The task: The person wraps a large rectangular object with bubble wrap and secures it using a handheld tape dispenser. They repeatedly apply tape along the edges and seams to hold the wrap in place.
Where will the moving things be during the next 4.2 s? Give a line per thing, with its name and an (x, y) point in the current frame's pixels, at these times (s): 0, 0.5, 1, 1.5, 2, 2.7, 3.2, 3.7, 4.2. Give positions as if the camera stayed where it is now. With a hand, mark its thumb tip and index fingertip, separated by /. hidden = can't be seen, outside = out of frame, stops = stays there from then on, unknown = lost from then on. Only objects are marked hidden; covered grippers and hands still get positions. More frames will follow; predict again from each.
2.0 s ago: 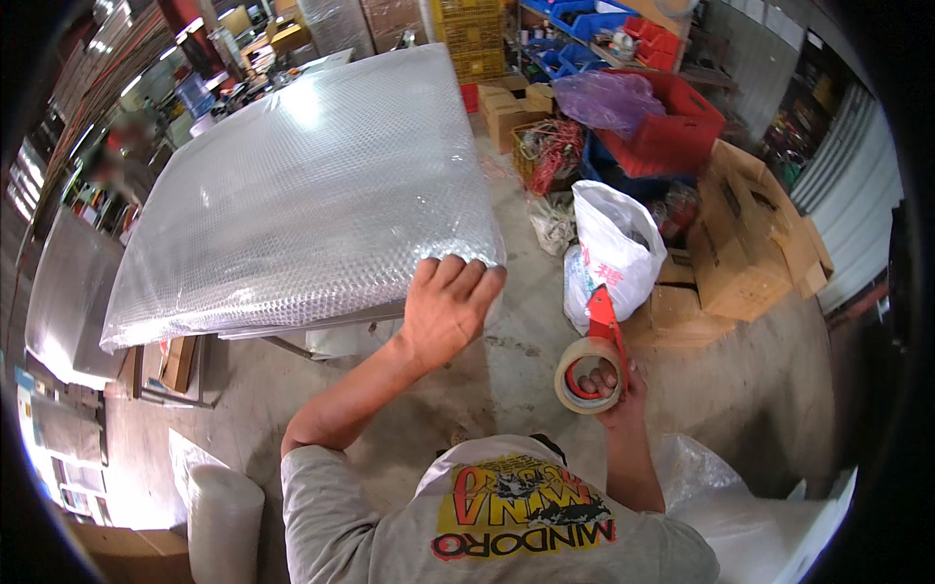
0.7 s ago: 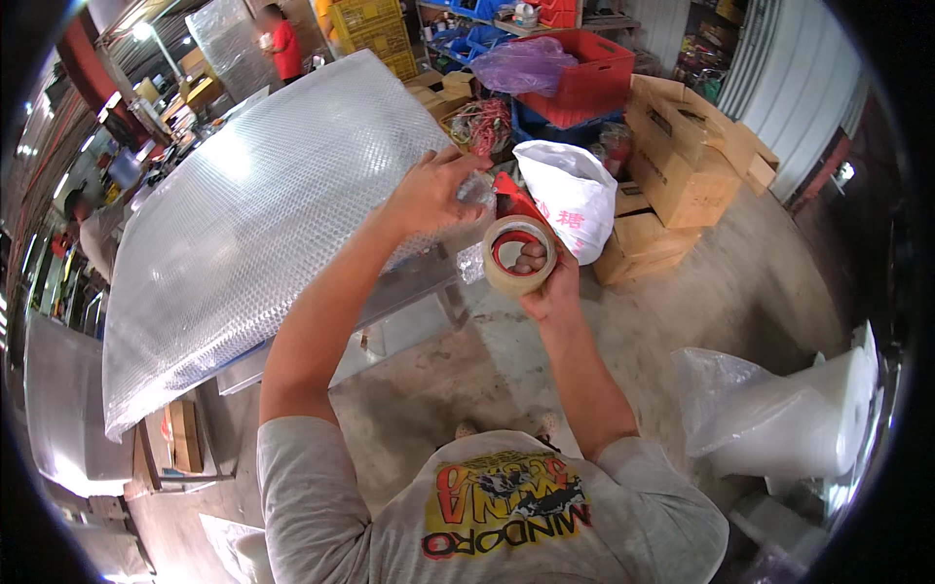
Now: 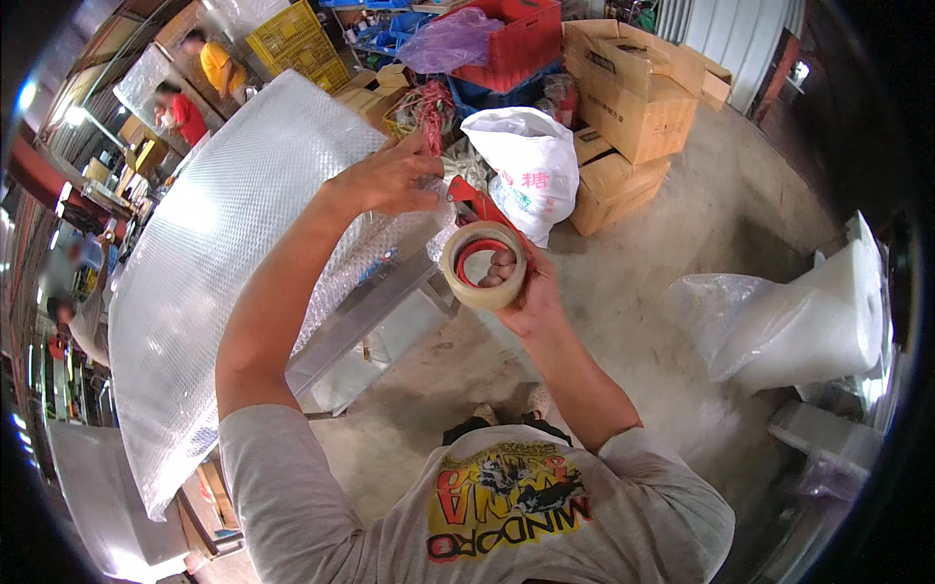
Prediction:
red tape dispenser with clear tape roll: (481, 253) (439, 302) (368, 334) (359, 343) (410, 358) (531, 411) (540, 427) (509, 393) (489, 461)
left hand: (430, 202)/(439, 173) (443, 190)/(452, 166) (455, 191)/(466, 153) (437, 246)/(471, 173) (414, 271)/(455, 222) (415, 279)/(468, 237) (373, 275)/(393, 198) (379, 266)/(362, 206) (433, 437)/(454, 424)
right hand: (524, 234)/(509, 243) (484, 300)/(460, 289) (396, 341)/(400, 312) (388, 353)/(396, 322) (439, 342)/(428, 327) (523, 388)/(519, 391) (562, 416)/(550, 404) (533, 398)/(517, 374) (503, 488)/(502, 436)

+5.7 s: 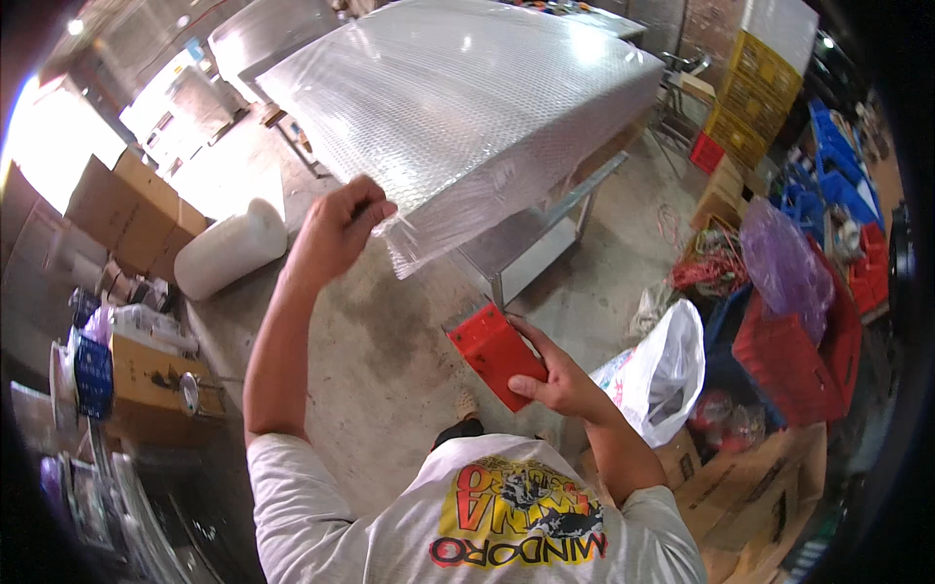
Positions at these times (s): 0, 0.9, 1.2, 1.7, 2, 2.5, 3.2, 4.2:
red tape dispenser with clear tape roll: (498, 355) (485, 349) (505, 370) (456, 283) (459, 290) (464, 301) (553, 351) (484, 362)
left hand: (386, 208)/(375, 209) (422, 198)/(406, 164) (416, 190)/(403, 157) (381, 300)/(406, 276) (397, 277)/(432, 241) (402, 262)/(434, 213) (400, 252)/(430, 209) (465, 336)/(483, 344)
right hand: (510, 383)/(507, 318) (487, 355)/(487, 313) (511, 378)/(509, 346) (453, 279)/(451, 268) (461, 254)/(458, 255) (476, 270)/(471, 273) (546, 342)/(545, 340) (483, 353)/(492, 354)

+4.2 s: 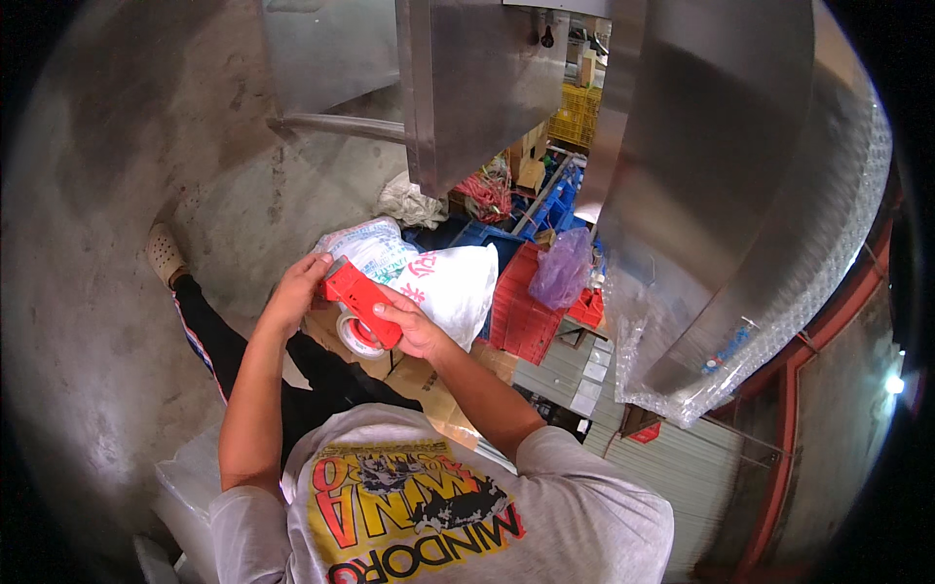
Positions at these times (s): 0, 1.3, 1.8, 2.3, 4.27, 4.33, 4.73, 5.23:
red tape dispenser with clear tape roll: (361, 308) (545, 400) (566, 363) (497, 323) hidden hidden hidden hidden
left hand: (331, 255)/(339, 259) (679, 367)/(681, 353) (736, 284)/(758, 247) (682, 340)/(730, 280) (574, 321)/(589, 227) (576, 342)/(584, 252) (567, 326)/(594, 264) (598, 339)/(615, 271)
right hand: (377, 307)/(359, 285) (548, 411)/(556, 371) (569, 377)/(575, 328) (504, 337)/(507, 287) (492, 179)/(475, 142) (490, 183)/(472, 148) (495, 162)/(477, 133) (442, 155)/(421, 131)

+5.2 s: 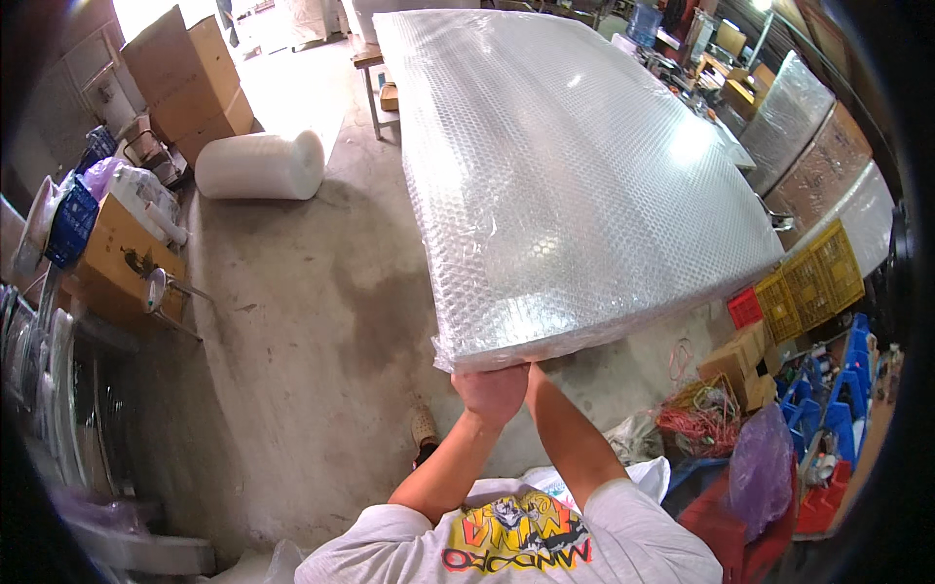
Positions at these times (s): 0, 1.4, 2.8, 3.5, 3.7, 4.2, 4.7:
red tape dispenser with clear tape roll: hidden (371, 323) (361, 189) (386, 191) (391, 194) (402, 198) (402, 200)
left hand: (466, 345)/(490, 313) (366, 278)/(381, 286) (504, 127)/(518, 129) (432, 138)/(444, 155) (457, 146)/(458, 155) (452, 131)/(461, 144) (446, 132)/(454, 140)
right hand: (487, 326)/(486, 321) (370, 338)/(396, 309) (347, 184)/(386, 208) (375, 189)/(413, 203) (380, 190)/(418, 204) (390, 197)/(428, 208) (390, 198)/(428, 208)

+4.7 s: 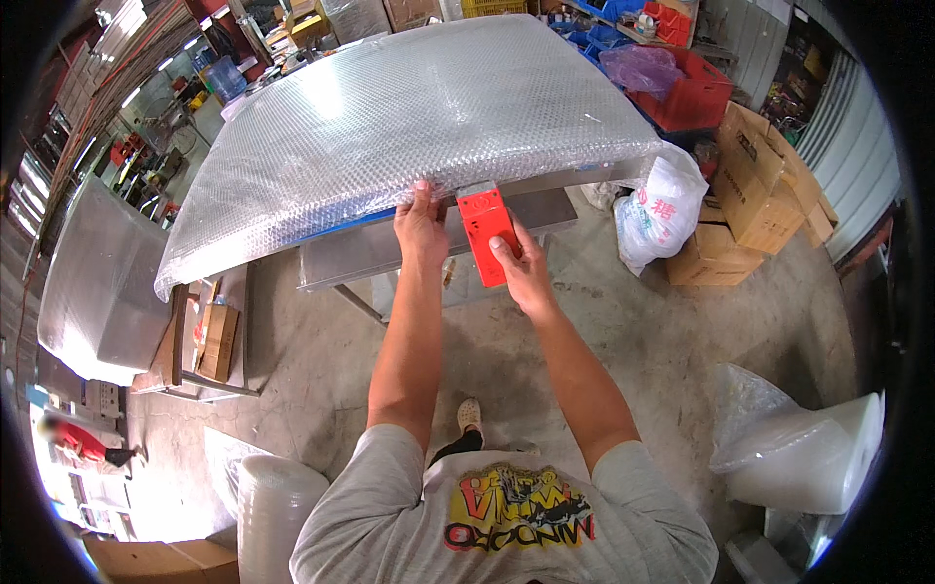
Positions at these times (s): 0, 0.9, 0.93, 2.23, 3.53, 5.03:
red tape dispenser with clear tape roll: (489, 234) (493, 227) (491, 221) (407, 473) (246, 301) (249, 293)
left hand: (420, 181)/(423, 183) (423, 228)/(473, 218) (425, 224)/(477, 214) (385, 445)/(407, 445) (239, 205)/(243, 197) (221, 248)/(227, 243)
right hand: (494, 238)/(501, 212) (499, 246)/(503, 232) (500, 243)/(504, 229) (409, 498)/(419, 466) (240, 302)/(264, 280) (244, 294)/(260, 272)

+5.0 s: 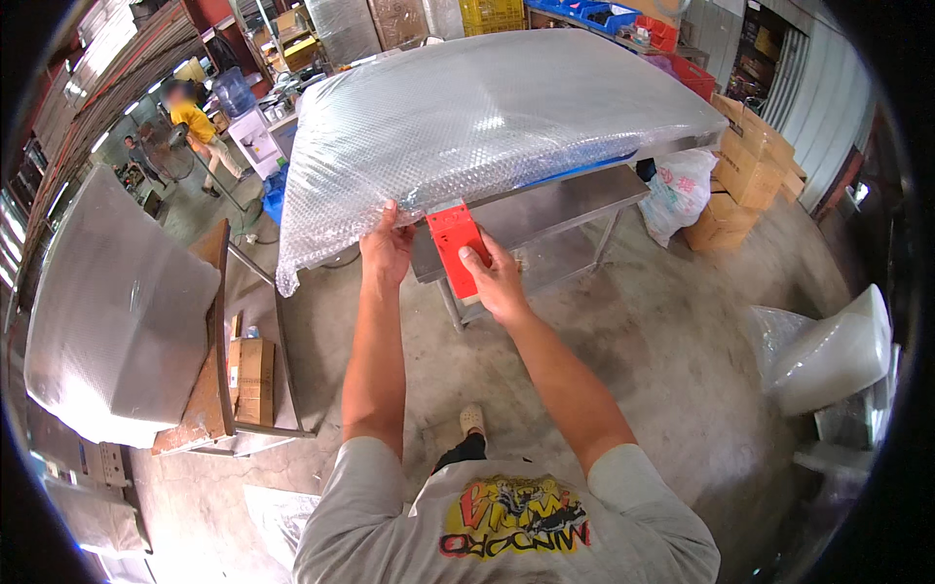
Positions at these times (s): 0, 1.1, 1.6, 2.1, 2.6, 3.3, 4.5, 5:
red tape dispenser with clear tape roll: (459, 250) (464, 263) (467, 266) (472, 296) (484, 256) (551, 384) (624, 373) (622, 377)
left hand: (390, 205)/(391, 202) (413, 211)/(416, 205) (417, 217)/(420, 218) (419, 219)/(417, 222) (403, 233)/(436, 214) (406, 236)/(433, 205) (494, 174)/(500, 174) (495, 169)/(503, 168)
right hand: (463, 247)/(468, 225) (472, 265)/(475, 239) (475, 271)/(478, 248) (477, 292)/(481, 272) (472, 252)/(468, 244) (552, 373)/(549, 373) (629, 360)/(621, 361) (626, 364)/(618, 365)

